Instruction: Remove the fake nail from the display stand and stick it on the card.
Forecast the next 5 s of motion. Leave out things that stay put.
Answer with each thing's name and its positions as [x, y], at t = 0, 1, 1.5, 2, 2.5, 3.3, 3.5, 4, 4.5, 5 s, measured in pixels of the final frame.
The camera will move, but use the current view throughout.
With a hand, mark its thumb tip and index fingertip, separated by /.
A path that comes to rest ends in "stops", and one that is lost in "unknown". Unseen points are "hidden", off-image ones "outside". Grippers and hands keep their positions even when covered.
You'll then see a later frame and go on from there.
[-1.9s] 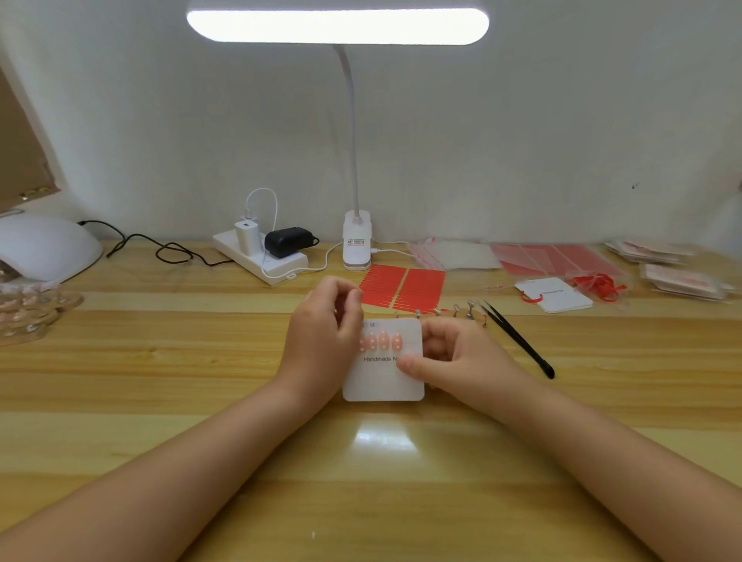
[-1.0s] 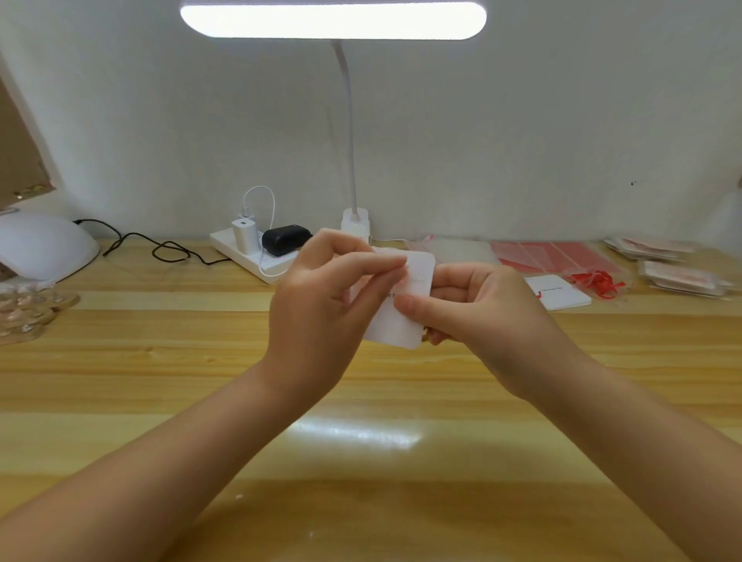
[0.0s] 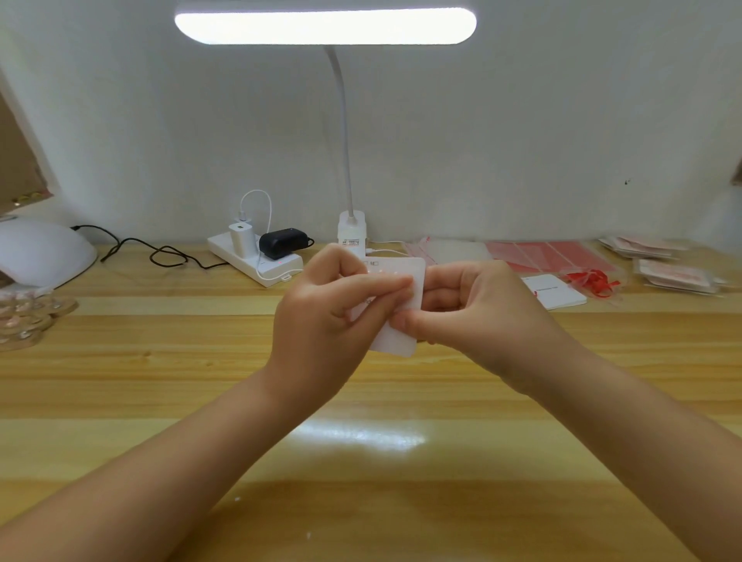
white nail display card: [395, 306] [399, 307] [407, 339] [411, 346] [408, 344] [412, 373] [413, 386] [405, 387] stops
small pink fake nail: [412, 286] [427, 291] [433, 319] hidden hidden [435, 356] [429, 369] [430, 377] stops
wooden stand with bare metal pegs: [453, 309] [453, 309] [453, 309] [453, 309] [453, 309] [453, 309] [431, 330] [429, 333] [446, 302] [680, 291]
left hand: [403, 282]/[405, 260] [377, 270]/[369, 257] [387, 317]/[389, 319] [391, 325]/[393, 326] [388, 321]/[391, 324] [394, 345]/[390, 334] [395, 354]/[383, 333] [385, 343]/[378, 324] [390, 340]/[386, 319] [421, 339]/[421, 322]
right hand: [388, 319]/[377, 296] [410, 323]/[405, 300] [426, 314]/[419, 334] [425, 320]/[430, 342] [429, 313]/[423, 341] [468, 304]/[470, 312] [462, 318]/[484, 317] [445, 334]/[459, 311] [459, 320]/[491, 302] [670, 302]/[733, 323]

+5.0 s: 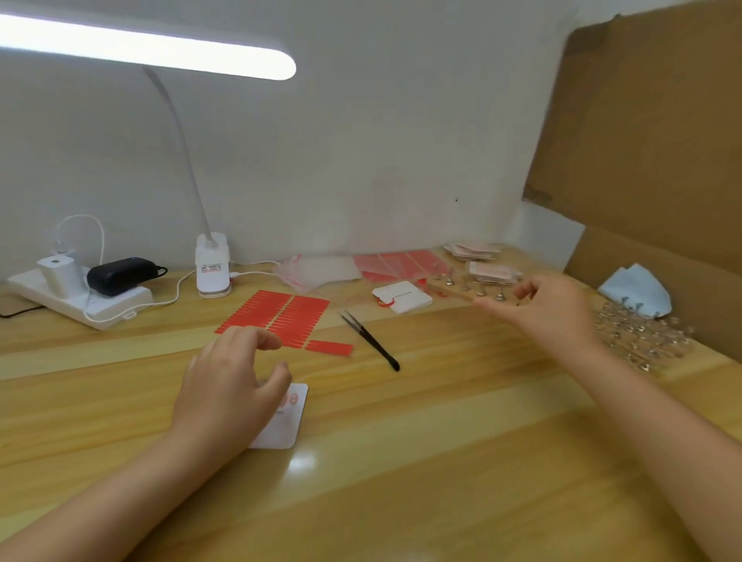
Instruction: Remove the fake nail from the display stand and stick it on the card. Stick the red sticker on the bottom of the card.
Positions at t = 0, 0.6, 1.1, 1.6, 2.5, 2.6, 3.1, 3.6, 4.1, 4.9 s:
wooden stand with bare metal pegs: [473, 291] [586, 271] [564, 279] [570, 277] [580, 279] [580, 279] hidden hidden hidden hidden
left hand: [281, 363]/[279, 346] [463, 350]/[467, 357] [474, 368]/[474, 369] [402, 322]/[404, 325] [349, 302]/[359, 307] [311, 298]/[321, 300] [142, 335]/[160, 336] outside outside outside
right hand: [476, 298]/[516, 308] [579, 270]/[623, 291] [569, 285]/[608, 300] [566, 284]/[613, 295] [398, 272]/[406, 281] [350, 293]/[361, 306] [202, 333]/[203, 344] [162, 367]/[184, 379] outside outside

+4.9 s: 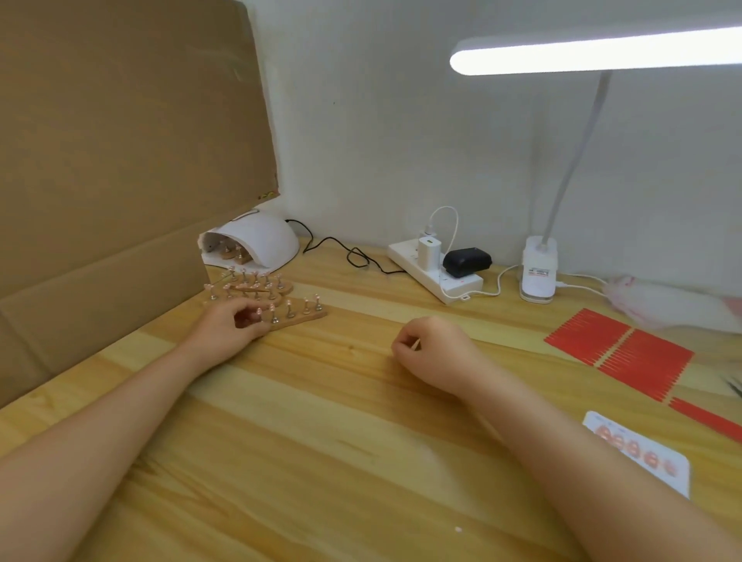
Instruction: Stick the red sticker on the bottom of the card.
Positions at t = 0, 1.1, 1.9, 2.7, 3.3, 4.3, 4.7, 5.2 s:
wooden stand with pink nails: [284, 317] [600, 355] [567, 377] [560, 380] [555, 377] [515, 348] [518, 352] [604, 382]
metal nail holder peg: [257, 315] [421, 314] [410, 313] [505, 329] [502, 351] [465, 326] [465, 328] hidden
sheet of red sticker strips: [620, 351] [620, 351] [620, 351] [620, 351] [620, 351] [606, 349] [603, 352] [623, 293]
left hand: [267, 323]/[269, 305] [539, 349]/[537, 349] [396, 301]/[392, 280] [503, 330]/[516, 325] [501, 362]/[515, 329] [473, 330]/[462, 292] [476, 327]/[463, 294] [571, 301]/[563, 253]
right hand: [397, 341]/[392, 351] [614, 365]/[630, 349] [599, 389]/[597, 352] [589, 381]/[588, 349] [637, 347]/[643, 334] [636, 396]/[668, 393] [631, 387]/[655, 369] [657, 317]/[689, 330]

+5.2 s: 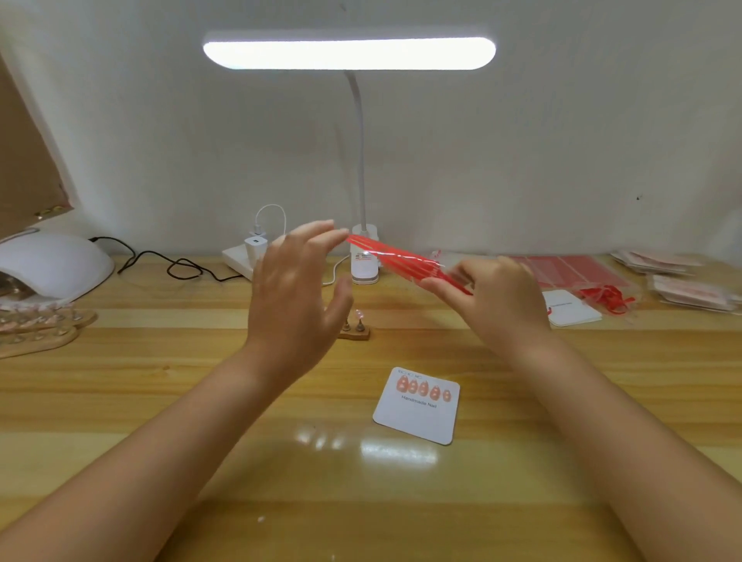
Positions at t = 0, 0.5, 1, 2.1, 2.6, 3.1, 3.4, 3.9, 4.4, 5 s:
sheet of red sticker strips: [403, 261] [365, 292] [357, 296] [356, 309] [364, 308] [403, 252] [450, 252] [437, 296] [448, 302] [448, 302]
single red sticker strip: hidden hidden [405, 242] [408, 239] [397, 242] [351, 202] [342, 253] [360, 310] [367, 318] [375, 323]
left hand: [347, 272]/[339, 231] [360, 270]/[359, 243] [367, 248]/[367, 229] [374, 246]/[377, 229] [363, 231]/[365, 228] [318, 189]/[323, 194] [317, 267]/[324, 256] [343, 321]/[348, 305] [351, 324]/[354, 311] [363, 328]/[361, 316]
right hand: [422, 275]/[450, 282] [381, 300]/[387, 269] [391, 253]/[391, 239] [401, 259]/[396, 223] [386, 258]/[389, 228] [442, 209]/[449, 182] [456, 261]/[467, 236] [436, 334]/[445, 305] [389, 404]/[427, 343] [389, 420]/[421, 362]

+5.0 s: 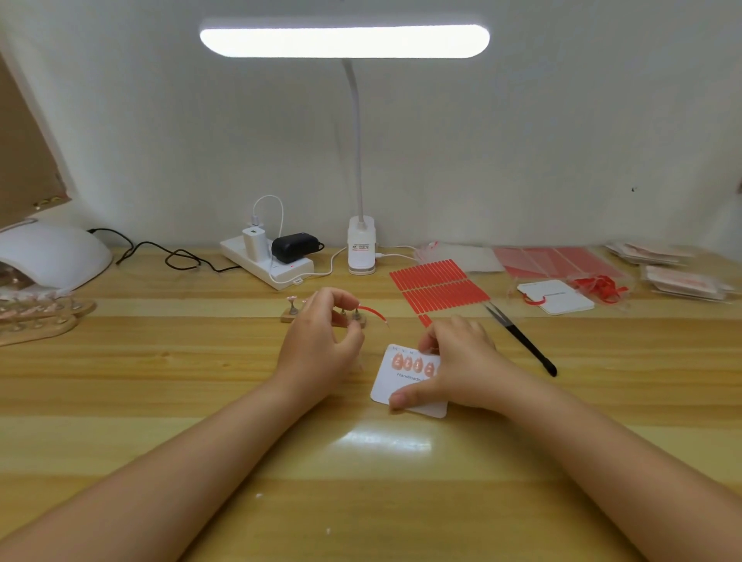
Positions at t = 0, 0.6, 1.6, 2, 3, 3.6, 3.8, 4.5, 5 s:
white nail display card: [410, 381] [437, 343] [427, 306] [417, 268] [406, 236] [409, 236] [408, 236] [413, 240] [407, 240]
small pink fake nail: hidden [466, 339] [451, 306] [445, 259] [442, 246] stops
single red sticker strip: [371, 311] [396, 304] [389, 298] [399, 288] [378, 245] [384, 250] [385, 251] [406, 264] [392, 261]
left hand: [359, 316]/[357, 303] [381, 344]/[391, 301] [398, 304]/[376, 301] [405, 271]/[368, 262] [397, 260]/[355, 224] [407, 269]/[364, 224] [408, 271]/[365, 225] [396, 244]/[385, 235] [369, 222]/[365, 235]
right hand: [384, 404]/[416, 348] [413, 362]/[446, 296] [422, 304]/[427, 295] [421, 260]/[421, 263] [420, 263]/[400, 266] [416, 261]/[395, 257] [414, 262]/[393, 257] [410, 281]/[404, 259] [412, 281]/[404, 262]

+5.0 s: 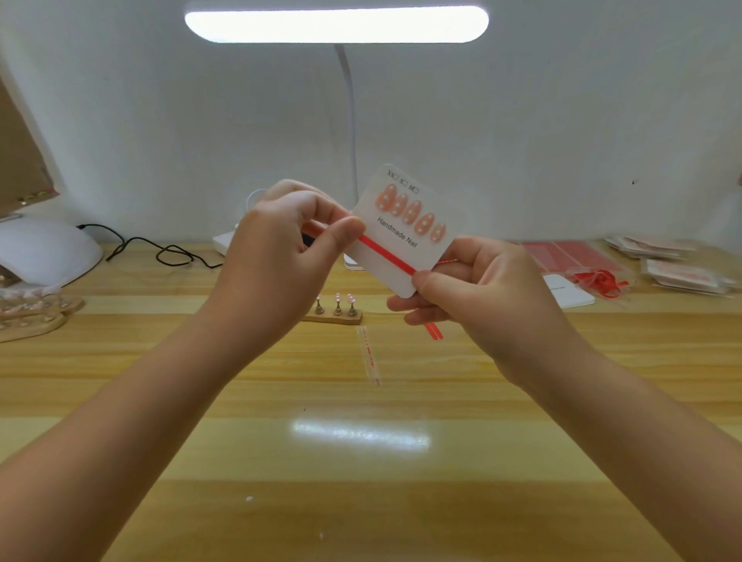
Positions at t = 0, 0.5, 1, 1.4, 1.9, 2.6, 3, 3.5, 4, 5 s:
white nail display card: [401, 231] [396, 232] [398, 247] [397, 252] [401, 290] [404, 299] [410, 266] [417, 255] [417, 227] [411, 232]
small pink fake nail: [438, 233] [433, 231] [436, 244] [435, 239] [430, 278] [434, 285] [446, 249] [456, 241] [459, 227] [453, 232]
single red sticker strip: [387, 255] [384, 256] [387, 268] [383, 272] [396, 310] [385, 315] [405, 288] [413, 279] [396, 247] [395, 253]
left hand: [363, 214]/[359, 228] [359, 221]/[351, 230] [348, 220]/[332, 204] [394, 268]/[391, 274] [378, 299]/[386, 318] [404, 315]/[410, 320] [373, 287]/[398, 294] [367, 273]/[407, 285] [377, 234]/[373, 217] [367, 239]/[372, 230]
right hand: [408, 276]/[400, 256] [403, 275]/[395, 254] [411, 289]/[403, 265] [402, 282]/[398, 265] [412, 316]/[402, 305] [404, 321]/[398, 307] [430, 296]/[412, 284] [451, 293]/[414, 282] [419, 270]/[409, 253] [415, 273]/[406, 256]

